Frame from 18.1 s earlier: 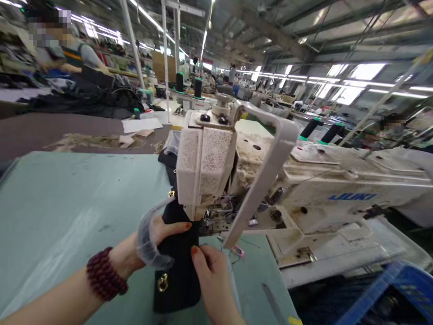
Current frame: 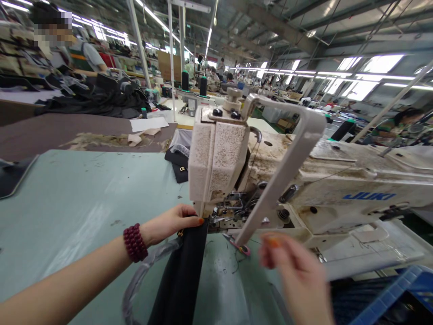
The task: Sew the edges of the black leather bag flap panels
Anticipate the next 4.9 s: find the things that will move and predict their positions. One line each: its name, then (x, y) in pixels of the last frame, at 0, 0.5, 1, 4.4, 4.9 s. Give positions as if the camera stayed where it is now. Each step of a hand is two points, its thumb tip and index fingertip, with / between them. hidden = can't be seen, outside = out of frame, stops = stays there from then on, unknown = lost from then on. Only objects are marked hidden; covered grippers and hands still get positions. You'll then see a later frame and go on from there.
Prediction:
black leather flap panel with wrapped handle: (180, 280) (182, 277) (193, 280) outside outside
left hand: (205, 221)/(204, 226) (207, 221)/(204, 229) (207, 223)/(204, 235) (156, 281)/(134, 244) outside/(121, 261)

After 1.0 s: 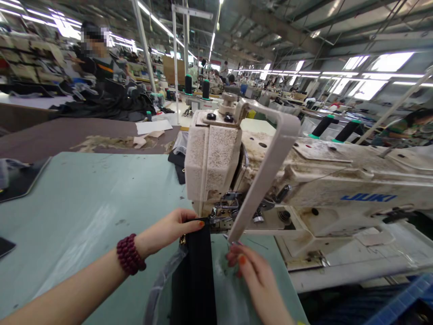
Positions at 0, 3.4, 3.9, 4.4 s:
black leather flap panel with wrapped handle: (193, 280) outside outside (163, 312)
left hand: (207, 224)/(204, 236) (157, 280)/(137, 243) (125, 322)/(124, 259) (46, 316)/(76, 285)

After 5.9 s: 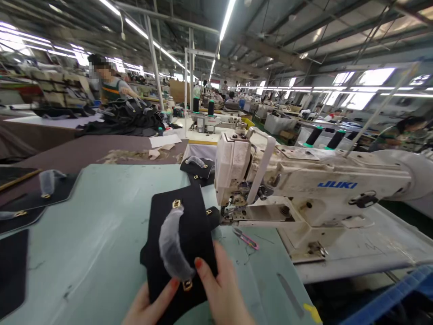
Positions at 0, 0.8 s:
black leather flap panel with wrapped handle: (179, 246) (201, 210)
left hand: (174, 279)/(177, 272) (204, 207)/(204, 209)
right hand: (199, 258)/(196, 244) (221, 221)/(218, 242)

